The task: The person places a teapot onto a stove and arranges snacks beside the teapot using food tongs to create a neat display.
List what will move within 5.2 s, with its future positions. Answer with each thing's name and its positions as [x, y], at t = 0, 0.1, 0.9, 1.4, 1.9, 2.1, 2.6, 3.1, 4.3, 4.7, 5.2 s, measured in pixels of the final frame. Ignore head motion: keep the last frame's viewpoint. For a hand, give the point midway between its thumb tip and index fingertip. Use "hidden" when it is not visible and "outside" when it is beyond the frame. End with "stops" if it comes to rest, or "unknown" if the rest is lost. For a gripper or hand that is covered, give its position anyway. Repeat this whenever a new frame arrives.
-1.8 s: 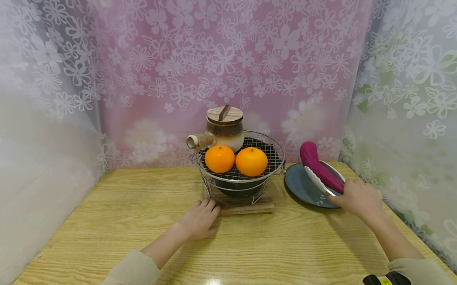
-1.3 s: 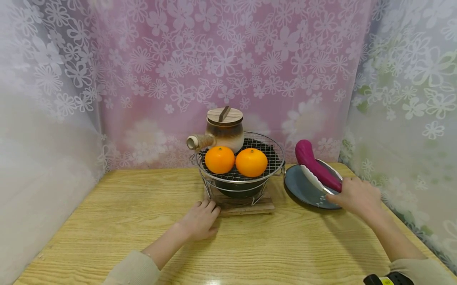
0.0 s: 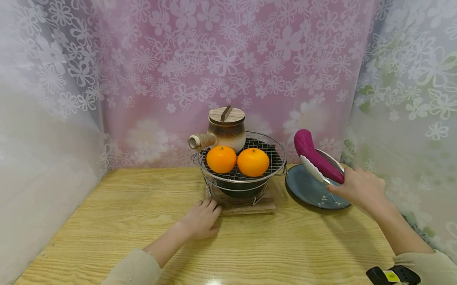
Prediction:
purple sweet potato: [316, 158] [315, 157] [313, 153] [312, 150] [307, 146] [305, 145] [301, 143] [298, 142] [287, 139] [281, 137] [275, 138]
metal food tongs: [328, 183] [328, 183] [326, 178] [325, 175] [322, 170] [320, 169] [318, 167] [315, 166] [304, 161] [298, 160] [293, 159]
right hand: [339, 186] [339, 185] [338, 182] [337, 179] [333, 174] [332, 173] [328, 170] [326, 169] [315, 164] [309, 163] [302, 162]

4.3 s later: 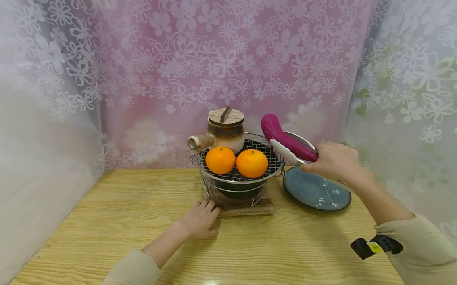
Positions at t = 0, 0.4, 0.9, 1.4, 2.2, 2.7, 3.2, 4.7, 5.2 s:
purple sweet potato: [286, 140] [279, 139] [274, 139] [269, 142] [266, 143] stops
metal food tongs: [302, 162] [297, 161] [291, 160] [286, 162] [283, 163] [282, 162] [279, 162] [281, 163] [283, 165]
right hand: [313, 165] [307, 164] [300, 164] [296, 165] [293, 164] [291, 164] stops

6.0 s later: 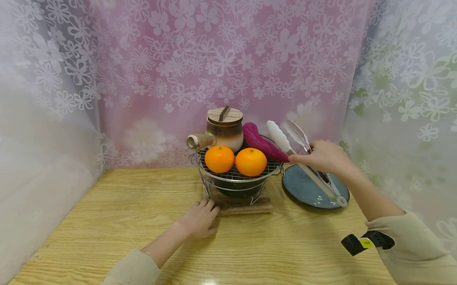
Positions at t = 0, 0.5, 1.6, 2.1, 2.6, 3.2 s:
metal food tongs: [301, 161] [314, 170] [335, 208] [326, 226] [318, 239] hidden
right hand: [302, 158] [316, 161] [337, 198] [329, 213] [320, 224] unknown

